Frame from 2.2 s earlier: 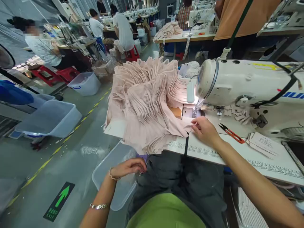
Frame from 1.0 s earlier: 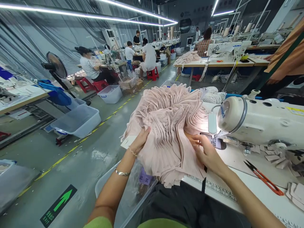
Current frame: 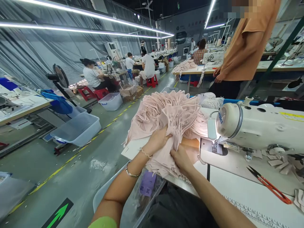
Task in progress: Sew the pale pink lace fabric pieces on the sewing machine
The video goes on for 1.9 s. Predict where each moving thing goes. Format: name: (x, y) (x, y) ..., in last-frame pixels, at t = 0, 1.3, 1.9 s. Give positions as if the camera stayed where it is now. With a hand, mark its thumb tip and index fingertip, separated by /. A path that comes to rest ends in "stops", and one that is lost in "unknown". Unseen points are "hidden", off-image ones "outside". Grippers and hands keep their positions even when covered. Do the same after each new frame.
pale pink lace fabric piece: hidden (195, 158) (201, 146)
left hand: (171, 136)/(171, 130) (184, 186)/(173, 176) (203, 157)/(201, 156)
right hand: (172, 151)/(167, 144) (205, 157)/(206, 159) (219, 159)/(214, 158)

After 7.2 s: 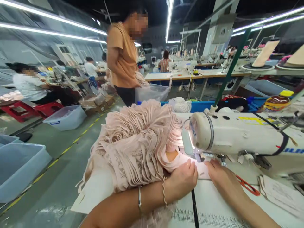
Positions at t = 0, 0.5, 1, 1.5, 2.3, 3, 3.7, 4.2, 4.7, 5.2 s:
pale pink lace fabric piece: (186, 164) (184, 161) (184, 161) (183, 158) (185, 164) (185, 161) (190, 161) (190, 160) (187, 157) (185, 155)
left hand: (194, 173)/(195, 166) (189, 167)/(192, 162) (194, 175)/(198, 166) (195, 173)/(198, 165) (195, 170)/(198, 165) (194, 167)/(197, 163) (189, 164)/(190, 168) (190, 157)/(190, 163) (193, 165)/(192, 166) (195, 164)/(190, 169)
right hand: (217, 167)/(208, 166) (201, 162)/(202, 164) (203, 164)/(202, 167) (202, 170)/(195, 160) (208, 165)/(196, 157) (206, 164)/(196, 159) (210, 163)/(196, 157) (207, 165)/(195, 159) (201, 166)/(198, 165) (199, 165)/(198, 167)

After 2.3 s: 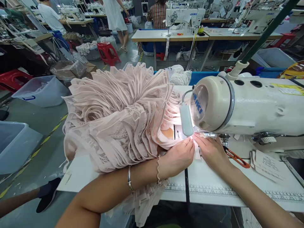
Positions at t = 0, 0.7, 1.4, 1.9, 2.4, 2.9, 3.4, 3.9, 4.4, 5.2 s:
pale pink lace fabric piece: (180, 142) (180, 139) (186, 139) (185, 139) (182, 136) (180, 134) (179, 133) (181, 134) (181, 134) (185, 139)
left hand: (190, 149)/(193, 144) (190, 146)/(192, 141) (184, 143)/(184, 146) (186, 137)/(186, 141) (188, 144)/(187, 144) (191, 143)/(185, 147) (188, 144)/(187, 145) (187, 144)/(186, 146) (185, 141)/(183, 147) (183, 142)/(184, 146)
right hand: (204, 143)/(191, 135) (202, 141)/(191, 136) (205, 141)/(191, 135) (203, 144)/(191, 137) (197, 145)/(194, 144) (195, 144)/(193, 146) (198, 142)/(196, 144) (206, 147)/(193, 144) stops

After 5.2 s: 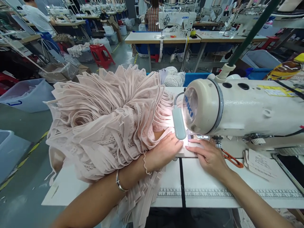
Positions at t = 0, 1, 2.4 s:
pale pink lace fabric piece: (180, 141) (180, 141) (183, 147)
left hand: (178, 145)/(179, 149) (178, 143)/(177, 150) (176, 131)/(176, 134)
right hand: (199, 148)/(187, 148) (198, 148)/(185, 139) (201, 145)/(187, 136)

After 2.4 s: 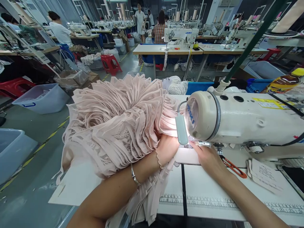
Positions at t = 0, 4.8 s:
left hand: (179, 137)/(179, 140) (185, 158)/(183, 154)
right hand: (203, 152)/(189, 142) (206, 150)/(201, 150)

